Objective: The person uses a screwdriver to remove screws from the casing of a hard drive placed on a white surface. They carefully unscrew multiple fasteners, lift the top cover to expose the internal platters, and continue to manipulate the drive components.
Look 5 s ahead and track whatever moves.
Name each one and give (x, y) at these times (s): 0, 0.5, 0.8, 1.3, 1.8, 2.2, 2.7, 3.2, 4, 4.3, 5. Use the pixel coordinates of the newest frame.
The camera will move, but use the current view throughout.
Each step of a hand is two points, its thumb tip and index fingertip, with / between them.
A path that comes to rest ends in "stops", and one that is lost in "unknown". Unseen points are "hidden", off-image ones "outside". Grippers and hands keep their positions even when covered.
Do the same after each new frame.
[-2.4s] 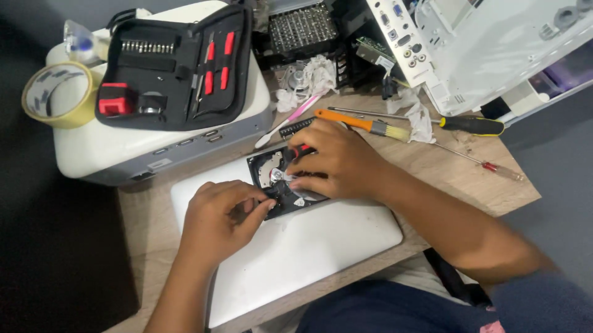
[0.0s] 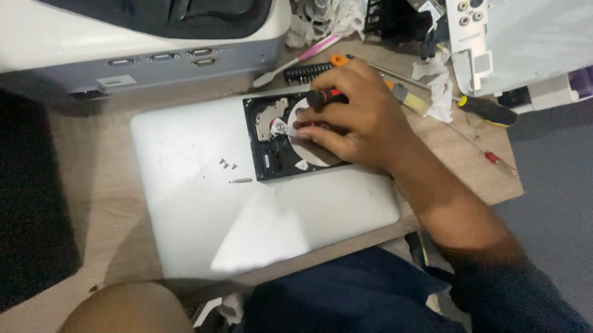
red and black screwdriver: (328, 96) (329, 100) (328, 102) (329, 102) (324, 113) (314, 135) (308, 147) (306, 150) (306, 150) (304, 149) (302, 153)
right hand: (296, 132)/(302, 115) (296, 135)/(303, 120) (298, 138)/(312, 125) (306, 133)/(322, 126) (297, 133)/(317, 132) (289, 155)/(312, 154) (286, 169)/(316, 167) (296, 178)/(303, 166) (299, 184)/(291, 170) (299, 182)/(299, 169) (301, 185)/(291, 168)

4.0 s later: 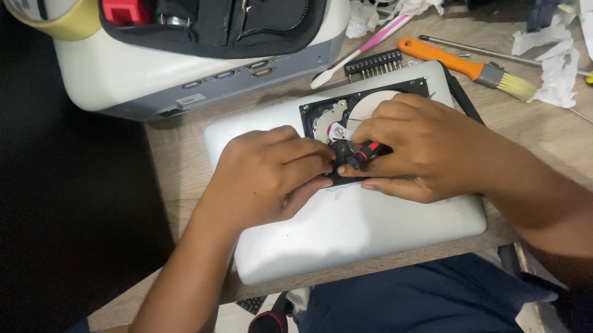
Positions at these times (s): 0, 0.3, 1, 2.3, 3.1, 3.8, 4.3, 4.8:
small black hard drive connector block: (335, 169) (328, 170) stops
left hand: (333, 174)/(326, 168) (345, 182)/(339, 152) (325, 180)/(345, 152) (333, 172)/(330, 164) (339, 174)/(334, 155) (342, 175)/(338, 160) (342, 175)/(336, 165) (340, 173)/(334, 162)

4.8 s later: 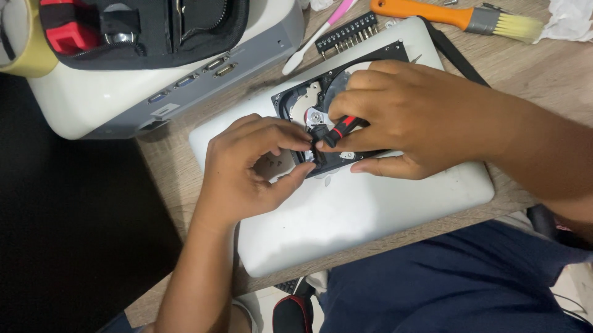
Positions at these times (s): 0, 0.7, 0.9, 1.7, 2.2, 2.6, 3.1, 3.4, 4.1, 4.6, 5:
red and black screwdriver: (345, 127) (356, 97) (354, 98) (341, 109) (340, 109) (337, 107) (335, 109) (334, 108) (354, 100) (348, 126) (349, 129)
small black hard drive connector block: (309, 154) (299, 148) (299, 149) (305, 152) (310, 154) (312, 154) (313, 154) (316, 156) stops
left hand: (316, 160)/(307, 151) (292, 156)/(292, 129) (290, 157)/(291, 129) (310, 160)/(306, 134) (317, 163)/(310, 138) (319, 161)/(309, 136) (322, 161)/(311, 140) (324, 159)/(316, 157) (322, 160)/(316, 158) (322, 158)/(317, 149) (322, 158)/(324, 147)
right hand: (355, 171)/(341, 146) (335, 142)/(328, 127) (335, 138)/(331, 130) (322, 138)/(353, 136) (323, 139)/(349, 135) (322, 139)/(343, 135) (320, 140)/(346, 132) (320, 136)/(350, 130) (333, 124)/(348, 132) (351, 145)/(340, 157) (366, 144)/(339, 158)

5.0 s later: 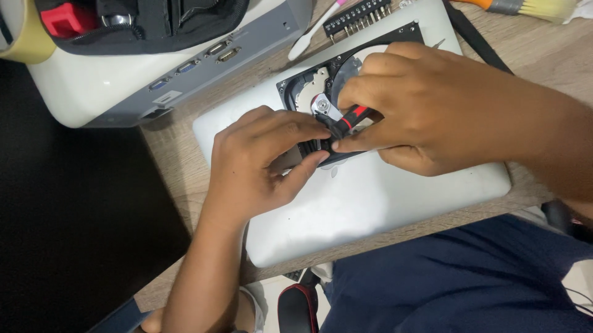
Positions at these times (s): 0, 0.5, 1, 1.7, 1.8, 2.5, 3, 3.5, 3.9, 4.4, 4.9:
red and black screwdriver: (355, 117) (355, 111) (356, 110) (355, 103) (353, 104) (352, 96) (351, 95) (349, 95) (350, 92) stops
small black hard drive connector block: (322, 144) (323, 144) (321, 143) (323, 141) (321, 141) (307, 147) (307, 150) (305, 151) (307, 149) (309, 149) (312, 146)
left hand: (326, 147)/(327, 136) (330, 150)/(329, 138) (329, 152)/(323, 135) (325, 149)/(323, 148) (324, 148)/(320, 148) (282, 156)/(299, 150) (283, 158)/(302, 152) (282, 151)/(294, 141) (288, 151)/(292, 136) (289, 153)/(300, 142) (293, 150)/(302, 139)
right hand: (372, 133)/(343, 147) (380, 139)/(337, 148) (381, 140)/(335, 147) (356, 136)/(371, 128) (349, 138)/(370, 126) (326, 158)/(329, 120) (325, 156)/(325, 125) (326, 156)/(323, 127) (329, 157)/(325, 123) (329, 161)/(324, 125) (328, 156)/(325, 123)

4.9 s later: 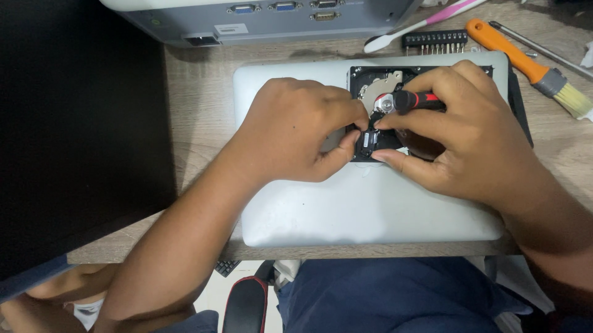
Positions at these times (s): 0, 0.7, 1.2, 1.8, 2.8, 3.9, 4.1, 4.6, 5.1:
red and black screwdriver: (422, 100) (423, 99) (423, 99) (423, 100) (420, 116) (572, 131) (573, 128) (550, 128) (504, 163)
small silver screw: hidden hidden hidden hidden hidden hidden (315, 134) (345, 138) (388, 145)
left hand: (351, 137)/(359, 129) (350, 135)/(359, 130) (355, 135)/(363, 128) (360, 145)/(360, 139) (363, 147)/(356, 140) (311, 138)/(320, 126) (299, 139)/(315, 122) (306, 131)/(306, 132) (385, 144)/(383, 145)
right hand: (372, 156)/(384, 123) (374, 155)/(381, 127) (375, 157)/(381, 126) (381, 151)/(381, 121) (379, 143)/(389, 135) (521, 126)/outside (531, 132)/outside (511, 136)/outside (475, 174)/(580, 131)

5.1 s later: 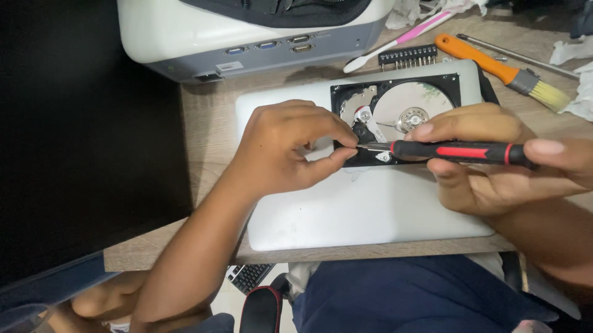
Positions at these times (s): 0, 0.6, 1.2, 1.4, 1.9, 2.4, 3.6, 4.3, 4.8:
red and black screwdriver: (449, 152) (432, 139) (411, 129) (405, 131) (394, 131) (383, 131) (376, 126) (366, 123) hidden
left hand: (356, 146)/(352, 146) (356, 144)/(348, 141) (342, 137)/(356, 136) (339, 139)/(357, 135) (338, 145)/(362, 130) (340, 146)/(358, 130) (351, 158)/(351, 134) (350, 177)/(352, 154) (346, 173)/(340, 159)
right hand: (433, 164)/(497, 118) (422, 157)/(496, 133) (397, 145)/(466, 122) (394, 142)/(449, 126) (387, 141)/(419, 128) (382, 140)/(403, 132) (383, 141)/(396, 120) (366, 127)/(386, 117) (348, 125)/(391, 110)

